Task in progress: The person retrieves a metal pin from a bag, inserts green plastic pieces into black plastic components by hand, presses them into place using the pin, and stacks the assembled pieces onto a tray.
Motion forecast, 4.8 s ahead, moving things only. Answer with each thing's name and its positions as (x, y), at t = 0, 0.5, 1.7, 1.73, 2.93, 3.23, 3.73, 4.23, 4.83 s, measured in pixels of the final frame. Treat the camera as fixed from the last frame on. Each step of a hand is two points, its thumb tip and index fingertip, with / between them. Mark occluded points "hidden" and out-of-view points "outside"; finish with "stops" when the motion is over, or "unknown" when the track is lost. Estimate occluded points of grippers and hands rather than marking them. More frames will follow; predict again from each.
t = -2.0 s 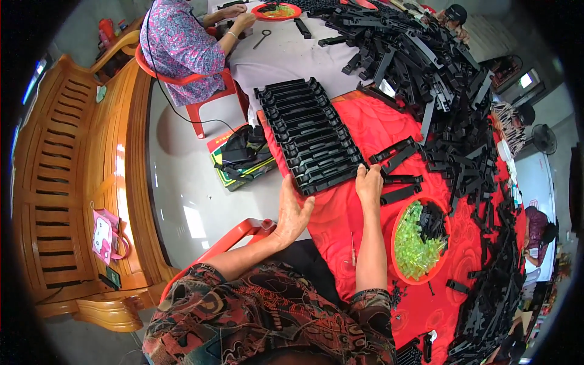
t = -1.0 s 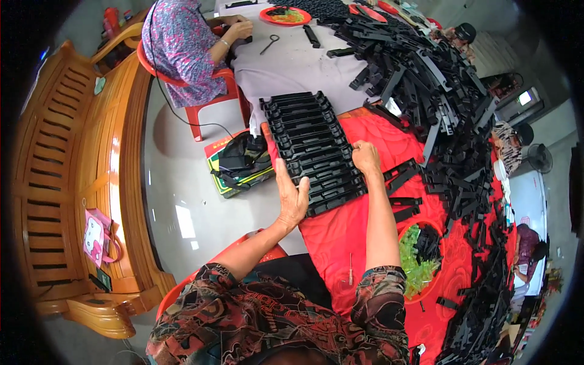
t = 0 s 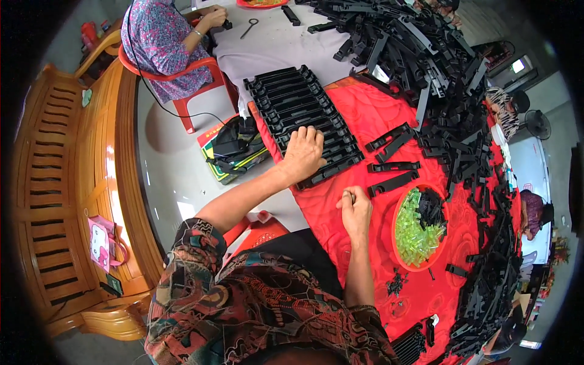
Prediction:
bunch of long black plastic housings: (317, 148) (316, 148) (327, 139) (327, 137) (290, 100) (292, 98) (292, 101) (292, 100) (297, 98)
small metal pin tool: (352, 197) (343, 211) (340, 208) (340, 207) (341, 216) stops
left hand: (322, 160)/(319, 137) (318, 159)/(319, 126) (332, 150)/(325, 109) (333, 148)/(326, 108) (281, 91)/(279, 61) (283, 92)/(281, 63) (282, 92)/(278, 70) (281, 92)/(278, 68) (297, 79)/(290, 65)
right hand: (346, 193)/(346, 192) (338, 207)/(338, 207) (334, 203)/(336, 203) (335, 205)/(337, 204) (336, 212)/(337, 211) stops

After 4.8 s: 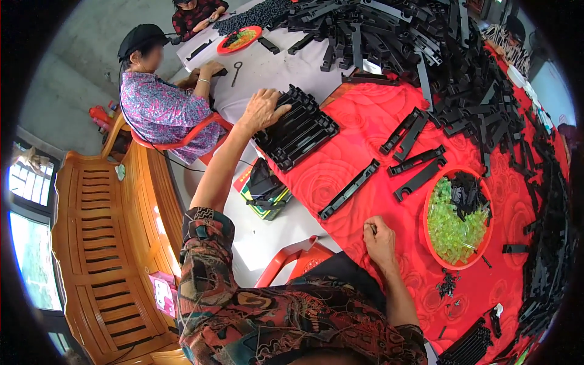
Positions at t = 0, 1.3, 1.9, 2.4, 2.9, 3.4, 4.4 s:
long black plastic housing: (349, 189) (335, 150) (300, 140) hidden hidden hidden hidden
long black plastic housing: (416, 161) (416, 161) (416, 161) (416, 161) (405, 168) (361, 228) (374, 223)
small metal pin tool: (373, 228) (375, 227) (373, 229) (367, 225) (366, 258) (376, 264) (396, 276)
left hand: (289, 109)/(279, 98) (324, 168)/(324, 151) (294, 137)/(294, 124) (355, 158)/(349, 145) (374, 183)/(368, 175) (326, 232)/(326, 222) (349, 228)/(358, 218)
right hand: (368, 225)/(369, 225) (370, 223)/(369, 223) (367, 227)/(369, 224) (362, 224)/(367, 222) (360, 255)/(363, 253) (389, 250)/(396, 249) (391, 271)/(398, 267)

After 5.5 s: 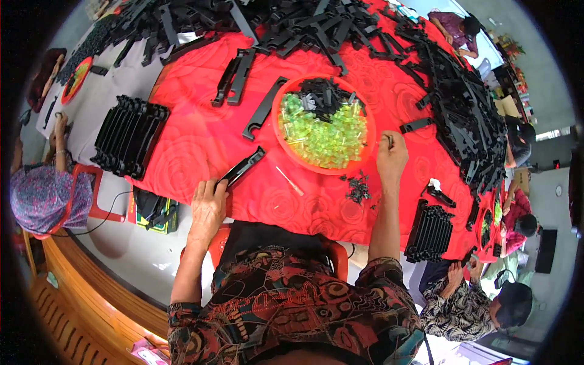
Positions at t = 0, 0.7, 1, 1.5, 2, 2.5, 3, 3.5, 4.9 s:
long black plastic housing: (238, 170) (241, 170) (237, 172) (236, 170) (236, 174) (231, 180) (232, 178) (239, 177) (231, 167)
small green plastic vial: hidden hidden hidden hidden (341, 129) (243, 171) (243, 174) hidden hidden
small metal pin tool: (390, 141) (363, 134) (344, 132) (345, 133) (354, 133) (261, 161) (258, 164) hidden (311, 190)
left hand: (224, 194)/(224, 181) (228, 199)/(222, 180) (224, 202)/(214, 183) (223, 196)/(216, 179) (228, 195)/(220, 181) (235, 201)/(221, 184) (237, 196)/(234, 180) (241, 195)/(241, 181) (224, 192)/(224, 179)
right hand: (385, 138)/(385, 133) (358, 132)/(359, 129) (341, 131)/(342, 127) (342, 134)/(343, 129) (339, 133)/(340, 130) (249, 162)/(251, 160) (248, 166)/(251, 164) (248, 179)/(251, 173) (304, 188)/(306, 183)

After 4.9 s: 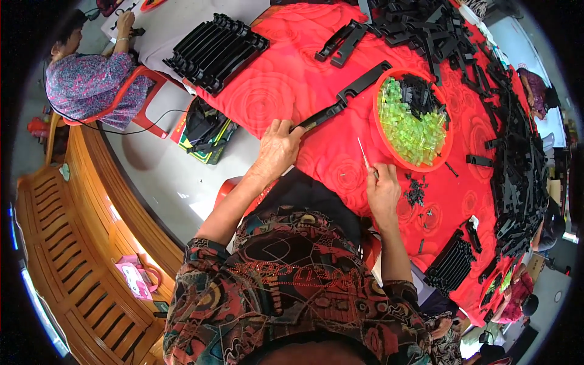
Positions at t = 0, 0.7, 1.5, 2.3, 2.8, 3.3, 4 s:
long black plastic housing: (316, 120) (317, 125) (313, 117) (309, 119) (295, 128) stops
small black plastic cover strip: hidden hidden hidden (399, 82) (370, 135) (332, 159) (312, 126)
small metal pin tool: (376, 174) (371, 169) (409, 93) (406, 113) (401, 132) (357, 156) (337, 115)
left hand: (295, 141)/(301, 129) (297, 144)/(307, 132) (294, 140)/(302, 127) (302, 143)/(295, 127) (329, 143)/(338, 157) (321, 160)/(318, 170) (292, 154)/(282, 138)
right hand: (371, 170)/(375, 166) (364, 164)/(369, 158) (409, 91)/(411, 84) (404, 89)/(407, 82) (380, 130)/(382, 125) (342, 159)/(341, 152) (319, 117)/(322, 119)

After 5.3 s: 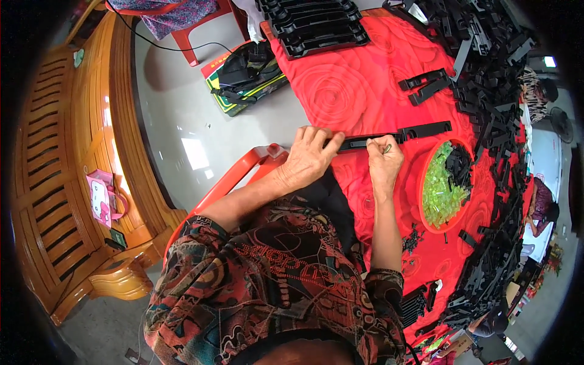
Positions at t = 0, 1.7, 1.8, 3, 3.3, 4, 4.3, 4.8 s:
left hand: (333, 155)/(339, 138) (329, 156)/(343, 147) (330, 156)/(343, 147) (332, 158)/(328, 143) (330, 157)/(328, 143) (346, 166)/(354, 150) (339, 160)/(351, 149) (334, 158)/(350, 148)

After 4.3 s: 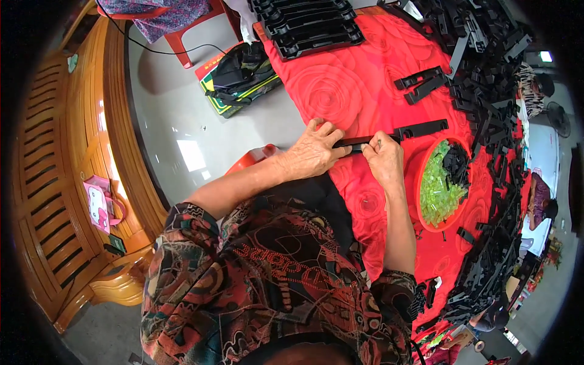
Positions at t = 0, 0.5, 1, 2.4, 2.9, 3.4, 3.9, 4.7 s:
long black plastic housing: (357, 143) (356, 142) (358, 139) (330, 155) (330, 155) (336, 155) stops
small metal pin tool: (379, 144) hidden hidden hidden hidden hidden (347, 160) (342, 159)
left hand: (335, 160)/(346, 148) (330, 159)/(345, 148) (349, 143)/(347, 128) (321, 164)/(314, 168) (322, 163)/(314, 159) (328, 160)/(316, 161) (328, 159)/(315, 166) (331, 158)/(317, 167)
right hand: (364, 147)/(374, 149) (361, 143)/(370, 140) (359, 143)/(369, 140) (331, 159)/(339, 160) (331, 158)/(339, 159) (379, 154)/(366, 158) (387, 142)/(376, 131) (374, 138)/(364, 132)

